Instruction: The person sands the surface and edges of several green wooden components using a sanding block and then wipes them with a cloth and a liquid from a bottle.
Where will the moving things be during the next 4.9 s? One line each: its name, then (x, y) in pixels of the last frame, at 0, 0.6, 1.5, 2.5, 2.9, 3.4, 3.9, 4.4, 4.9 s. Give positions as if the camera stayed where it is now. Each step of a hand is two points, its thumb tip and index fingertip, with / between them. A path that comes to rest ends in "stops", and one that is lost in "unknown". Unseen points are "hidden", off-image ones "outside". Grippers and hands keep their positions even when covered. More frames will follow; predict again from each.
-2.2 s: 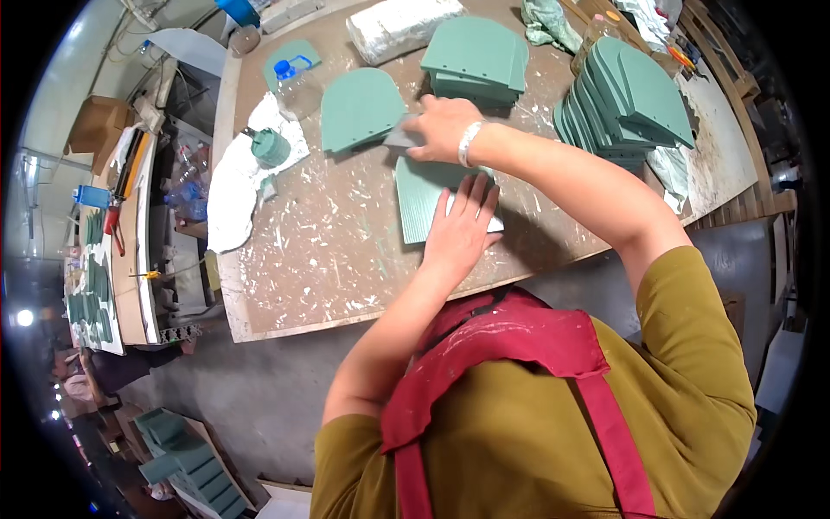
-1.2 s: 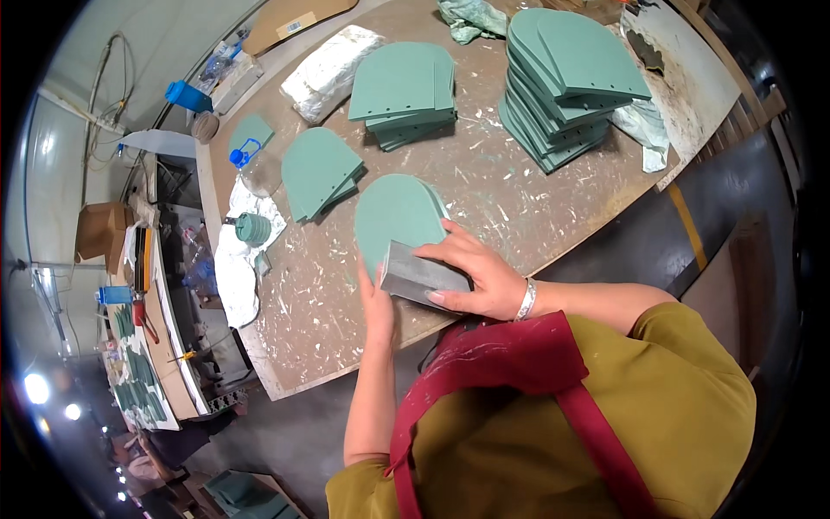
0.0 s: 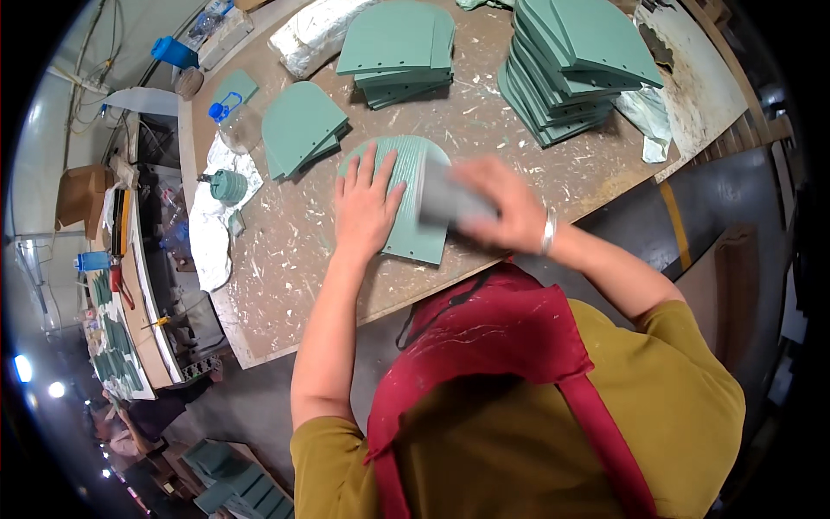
gray sanding block: (453, 199) (472, 137) (347, 188) (538, 195) (425, 153) (420, 127) (341, 233) (338, 156) (481, 160)
green arched wooden panel: (399, 199) (398, 38) stops
left hand: (396, 187)/(389, 153) (397, 187)/(385, 154) (451, 249)/(441, 207) (418, 87)/(403, 49) (391, 157)/(384, 136) (379, 157)/(367, 131) (450, 228)/(432, 189) (456, 231)/(446, 188) (424, 242)/(399, 193)
right hand: (462, 222)/(449, 174) (473, 164)/(474, 131) (362, 208)/(345, 187) (541, 211)/(547, 176) (442, 188)/(429, 149) (425, 146)/(426, 115) (358, 250)/(340, 231) (357, 175)/(335, 157) (491, 183)/(485, 142)

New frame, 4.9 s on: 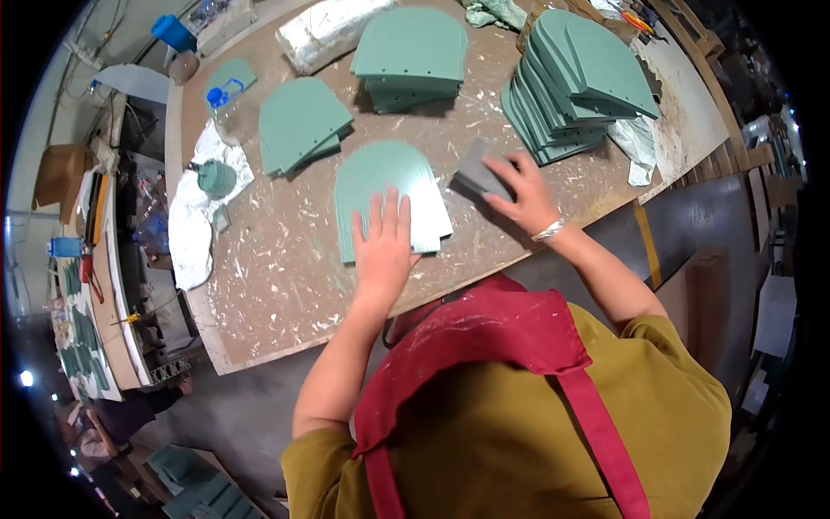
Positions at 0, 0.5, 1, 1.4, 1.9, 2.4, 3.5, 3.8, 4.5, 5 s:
gray sanding block: (482, 174) (478, 164) (354, 148) (429, 137) (424, 248) (464, 181) (410, 136) (411, 144) (343, 175) (483, 175)
green arched wooden panel: (388, 200) (386, 204) (396, 217) (399, 204) (380, 201) (279, 117) (299, 117) stops
left hand: (418, 252)/(399, 200) (352, 225)/(347, 206) (380, 233)/(360, 214) (372, 236)/(363, 218) (348, 239)/(347, 227) (255, 148)/(266, 137) (374, 181)/(349, 157) (448, 242)/(437, 201) (450, 243)/(444, 195) (437, 241)/(421, 202)
right hand: (490, 197)/(488, 157) (482, 170)/(482, 147) (372, 178)/(352, 136) (438, 150)/(441, 120) (445, 268)/(422, 230) (472, 203)/(470, 166) (420, 154)/(422, 122) (416, 158)/(420, 130) (360, 195)/(339, 174) (490, 174)/(483, 157)

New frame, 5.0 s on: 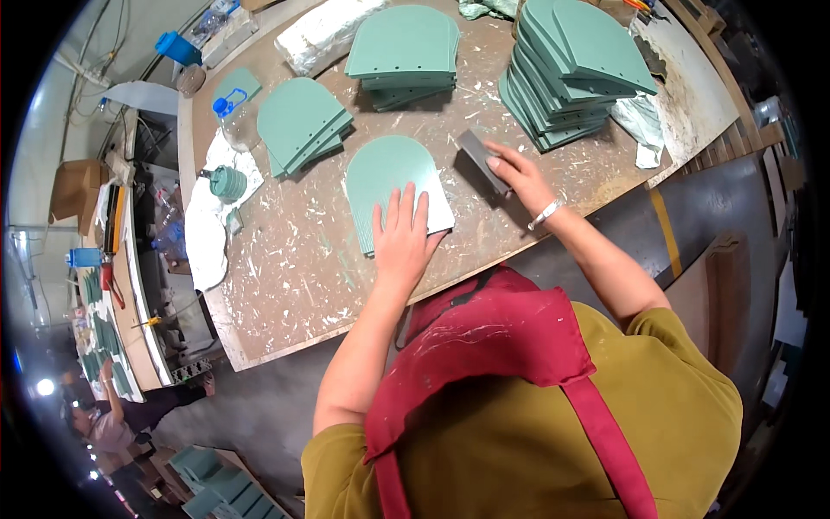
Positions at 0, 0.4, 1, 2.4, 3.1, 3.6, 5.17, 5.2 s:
gray sanding block: (484, 163) (487, 163) (483, 156) (354, 241) (460, 130) (486, 153) (468, 155) (451, 147)
green arched wooden panel: (394, 193) (363, 178) (395, 201) (394, 193) (393, 199) (307, 116) stops
left hand: (442, 232)/(423, 194) (299, 200)/(307, 186) (362, 245)/(335, 236) (455, 240)/(436, 202) (352, 215)/(339, 215) (273, 146)/(261, 149) (452, 233)/(432, 193) (471, 246)/(458, 204)
right hand: (490, 162)/(483, 145) (495, 159)/(484, 146) (489, 174)/(488, 139) (374, 251)/(347, 233) (465, 145)/(466, 116) (491, 170)/(492, 136) (466, 167)/(464, 136) (459, 161)/(458, 130)

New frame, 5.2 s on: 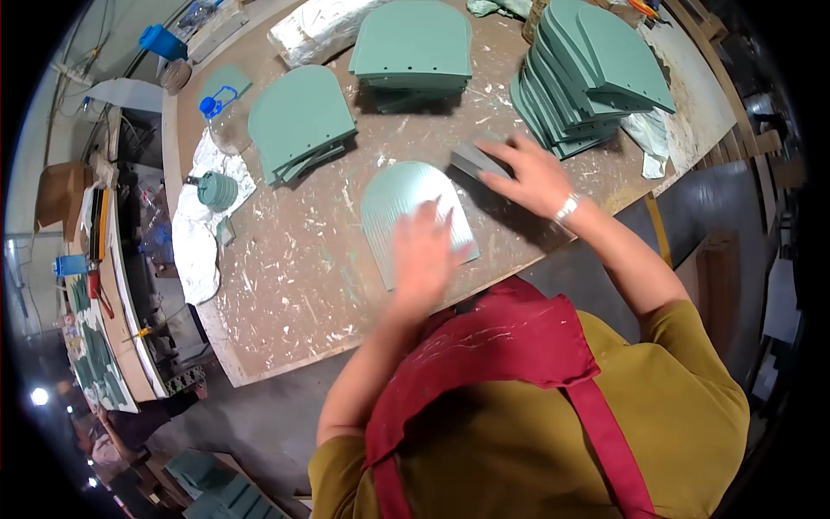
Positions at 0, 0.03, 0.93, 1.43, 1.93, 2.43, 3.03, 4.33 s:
gray sanding block: (480, 165) (462, 156) (373, 265) (497, 163) (451, 255) (487, 192) (404, 157) (468, 169)
green arched wooden panel: (415, 221) (415, 221) (415, 221) (343, 218) (396, 214) (405, 218) stops
left hand: (460, 245)/(440, 203) (479, 259)/(467, 216) (489, 250)/(452, 203) (309, 232)/(306, 211) (361, 257)/(364, 255) (372, 269)/(354, 246) (472, 259)/(464, 229) (350, 261)/(356, 266)
right hand: (478, 179)/(475, 144) (471, 172)/(469, 137) (400, 276)/(370, 266) (503, 165)/(495, 143) (470, 266)/(443, 234) (497, 220)/(489, 177) (412, 174)/(404, 142) (472, 179)/(464, 147)

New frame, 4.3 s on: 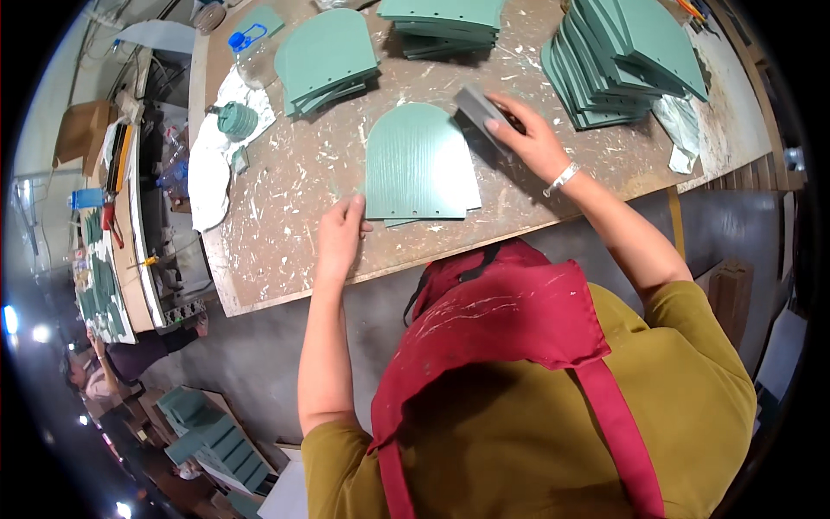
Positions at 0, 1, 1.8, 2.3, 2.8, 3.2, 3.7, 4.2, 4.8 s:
gray sanding block: (486, 119) (527, 142) (537, 155) (505, 209) (484, 162) (454, 102) (383, 159) (392, 144) (489, 156)
green arched wooden panel: (416, 163) (417, 160) (323, 80) (325, 60) stops
left hand: (357, 198)/(363, 205) (385, 195)/(372, 211) (269, 121)/(288, 127) (393, 127)/(377, 103) (423, 137)/(408, 107) (481, 201)/(475, 158) (480, 208)/(488, 177) (487, 202)/(488, 169) (379, 218)/(372, 215)
right hand: (489, 129)/(486, 98) (535, 167)/(532, 127) (540, 177)/(548, 141) (512, 241)/(508, 197) (484, 194)/(481, 149) (453, 125)/(456, 90) (407, 180)/(382, 159) (418, 171)/(389, 149) (496, 166)/(495, 135)

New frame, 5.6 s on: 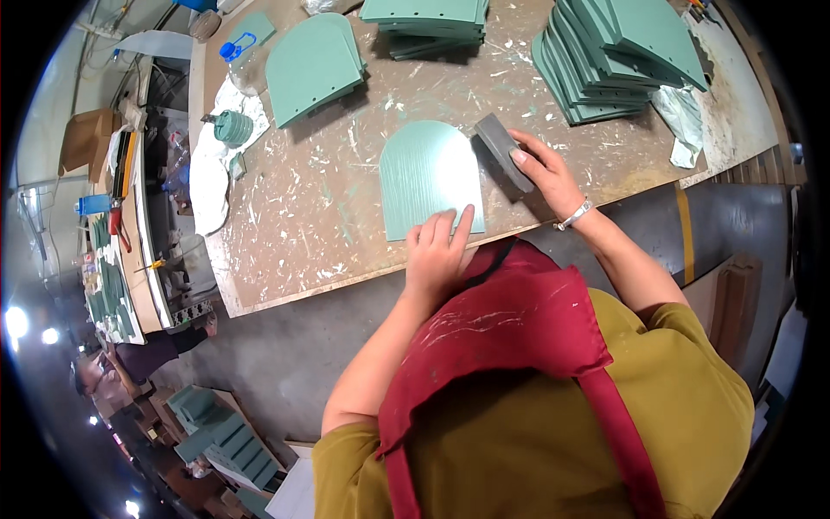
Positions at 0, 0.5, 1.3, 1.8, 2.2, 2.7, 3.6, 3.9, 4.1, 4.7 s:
gray sanding block: (503, 154) (512, 123) (356, 132) (427, 110) (366, 120) (359, 155) (363, 95) (443, 188) (508, 71) (380, 143)
green arched wooden panel: (431, 182) (429, 206) (378, 202) (378, 192) (391, 203) (402, 212) (340, 179) (275, 172) (265, 184) (249, 328)
left hand: (475, 264)/(465, 210) (443, 263)/(446, 227) (373, 228)/(363, 215) (353, 220)/(340, 203) (367, 228)/(358, 207) (380, 228)/(373, 206) (312, 206)/(309, 180) (256, 205)/(263, 188) (247, 217)/(247, 201) (254, 367)/(254, 352)
right hand: (514, 156)/(505, 135) (529, 120)/(514, 112) (375, 165)/(355, 121) (430, 114)/(428, 93) (381, 150)/(364, 111) (371, 186)/(355, 140) (367, 123)/(377, 71) (449, 217)/(448, 169) (504, 93)/(520, 61) (397, 169)/(381, 131)

